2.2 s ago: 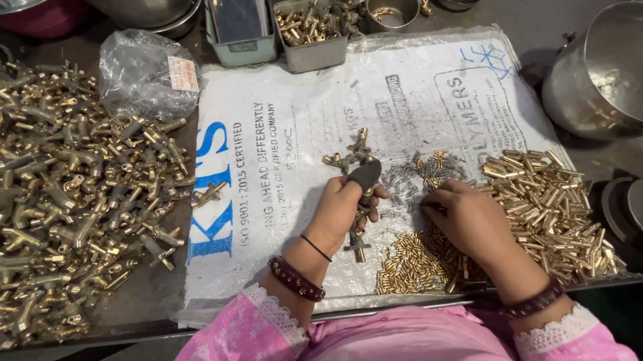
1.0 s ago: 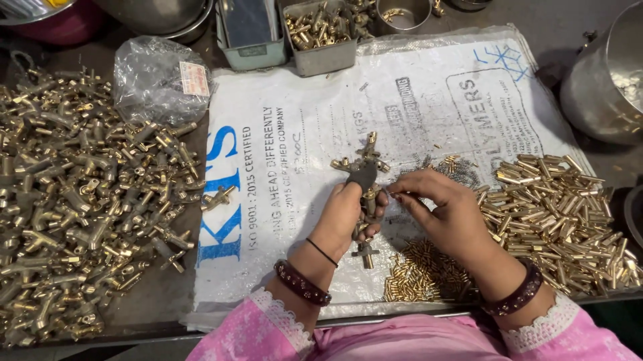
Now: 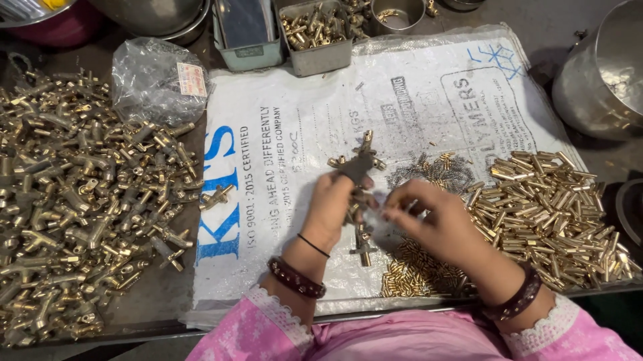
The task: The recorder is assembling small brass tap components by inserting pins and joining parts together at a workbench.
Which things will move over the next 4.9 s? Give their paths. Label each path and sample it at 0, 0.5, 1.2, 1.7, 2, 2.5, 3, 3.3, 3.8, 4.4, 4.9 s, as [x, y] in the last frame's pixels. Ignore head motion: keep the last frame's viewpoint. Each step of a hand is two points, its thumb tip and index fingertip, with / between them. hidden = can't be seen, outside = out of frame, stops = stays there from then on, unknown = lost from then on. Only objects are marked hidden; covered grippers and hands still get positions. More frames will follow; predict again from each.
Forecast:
bunch of brass tap bodies: [359, 204] [354, 198] [356, 211] [355, 205] [299, 187] hidden hidden hidden hidden hidden hidden
brass tap body: hidden hidden hidden hidden hidden hidden [422, 260] [421, 265] [429, 251] [412, 214] [410, 217]
left hand: [362, 169]/[372, 186] [344, 164]/[370, 171] [364, 190]/[373, 174] [359, 178]/[372, 165] [292, 164]/[299, 150] [65, 112]/[46, 96] [422, 281]/[440, 261] [427, 288]/[442, 262] [428, 277]/[449, 249] [409, 234]/[426, 214] [409, 233]/[422, 220]
right hand: [387, 218]/[389, 208] [419, 197]/[414, 181] [401, 153]/[399, 145] [412, 229]/[408, 214] [424, 236]/[427, 221] [466, 224]/[467, 208] [451, 266]/[446, 253] [459, 283]/[459, 277] [474, 189]/[474, 180] [474, 174]/[471, 164] [433, 204]/[423, 199]

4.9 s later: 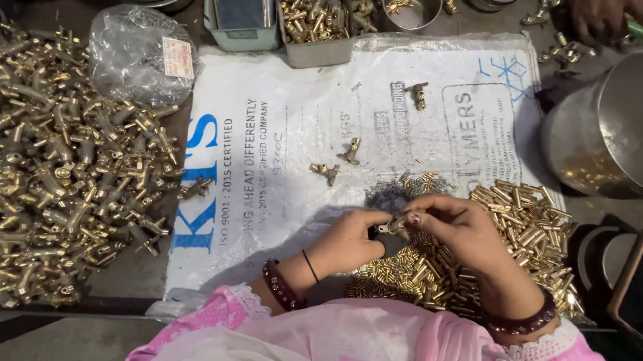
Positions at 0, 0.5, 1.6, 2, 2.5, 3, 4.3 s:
brass tap body: [351, 152] [351, 152] [351, 152] [351, 152] [345, 156] [337, 210] [354, 207]
brass tap body: [392, 228] [359, 226] [344, 219] [344, 221] hidden hidden hidden
left hand: [387, 244]/[403, 232] [367, 215]/[377, 232] [338, 200]/[352, 206] [338, 202]/[350, 201] [360, 213]/[362, 227] [353, 218]/[366, 204] [358, 225]/[369, 210]
right hand: [417, 218]/[408, 209] [425, 158]/[419, 151] [361, 219]/[354, 206] [356, 217]/[355, 206] [352, 165]/[350, 139] [420, 151]/[418, 148] [390, 192]/[385, 188]

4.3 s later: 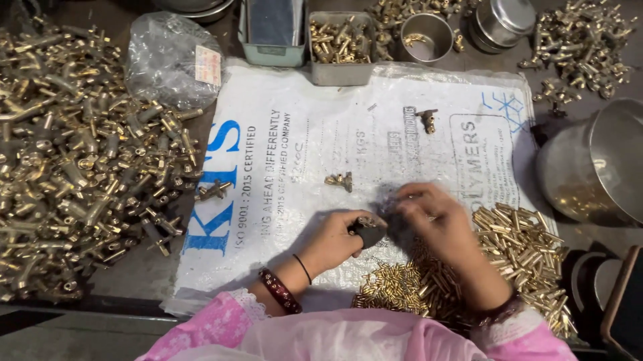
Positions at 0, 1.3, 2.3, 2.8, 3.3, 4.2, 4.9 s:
brass tap body: [341, 180] [341, 180] [341, 180] [341, 180] [344, 182] [373, 224] [371, 222]
left hand: [370, 239]/[380, 226] [376, 227]/[379, 240] [357, 204]/[367, 231] [352, 216]/[365, 223] [374, 232]/[380, 248] [375, 237]/[388, 225] [377, 235]/[388, 226]
right hand: [405, 209]/[400, 206] [386, 238]/[381, 224] [414, 248]/[407, 227] [367, 229]/[368, 218] [354, 202]/[344, 173] [471, 204]/[475, 191] [467, 203]/[468, 193]

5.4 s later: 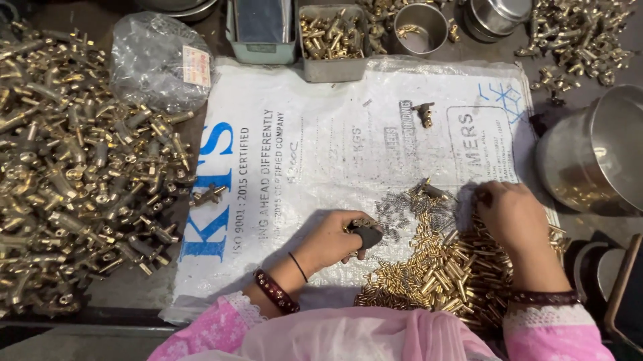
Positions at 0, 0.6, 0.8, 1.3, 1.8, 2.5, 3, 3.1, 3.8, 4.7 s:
brass tap body: [431, 189] [431, 189] [431, 189] [431, 189] [431, 189] [431, 189] [431, 189] [431, 189] [391, 197] [370, 227]
left hand: [368, 238]/[382, 229] [372, 242]/[378, 231] [377, 245]/[374, 242] [369, 220]/[375, 229] [352, 201]/[365, 214] [358, 208]/[374, 216] [358, 212]/[371, 220] [362, 209]/[372, 221] [364, 211]/[379, 199] [381, 239]/[396, 224]
right hand: [479, 203]/[484, 190] [387, 218]/[380, 210] [385, 223]/[378, 210] [415, 254]/[413, 239] [383, 235]/[381, 223] [374, 228]/[379, 220] [381, 229]/[387, 223] [379, 229]/[385, 224] [413, 207]/[417, 191] [468, 202]/[472, 190]

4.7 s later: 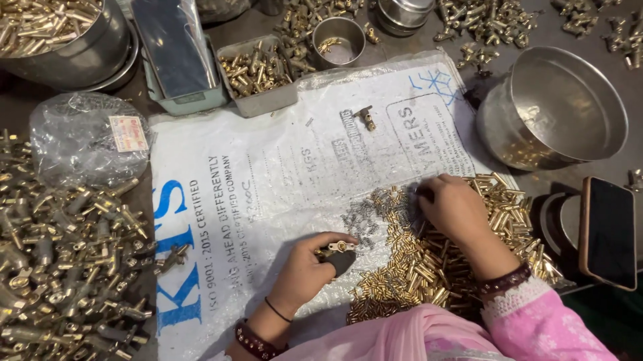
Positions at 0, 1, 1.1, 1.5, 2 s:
left hand: [345, 260]/[356, 241] [346, 254]/[351, 242] [345, 252]/[349, 239] [334, 240]/[351, 233] [340, 229]/[349, 231]
right hand: [420, 199]/[422, 186] [389, 212]/[387, 206] [425, 192]/[419, 181] outside outside

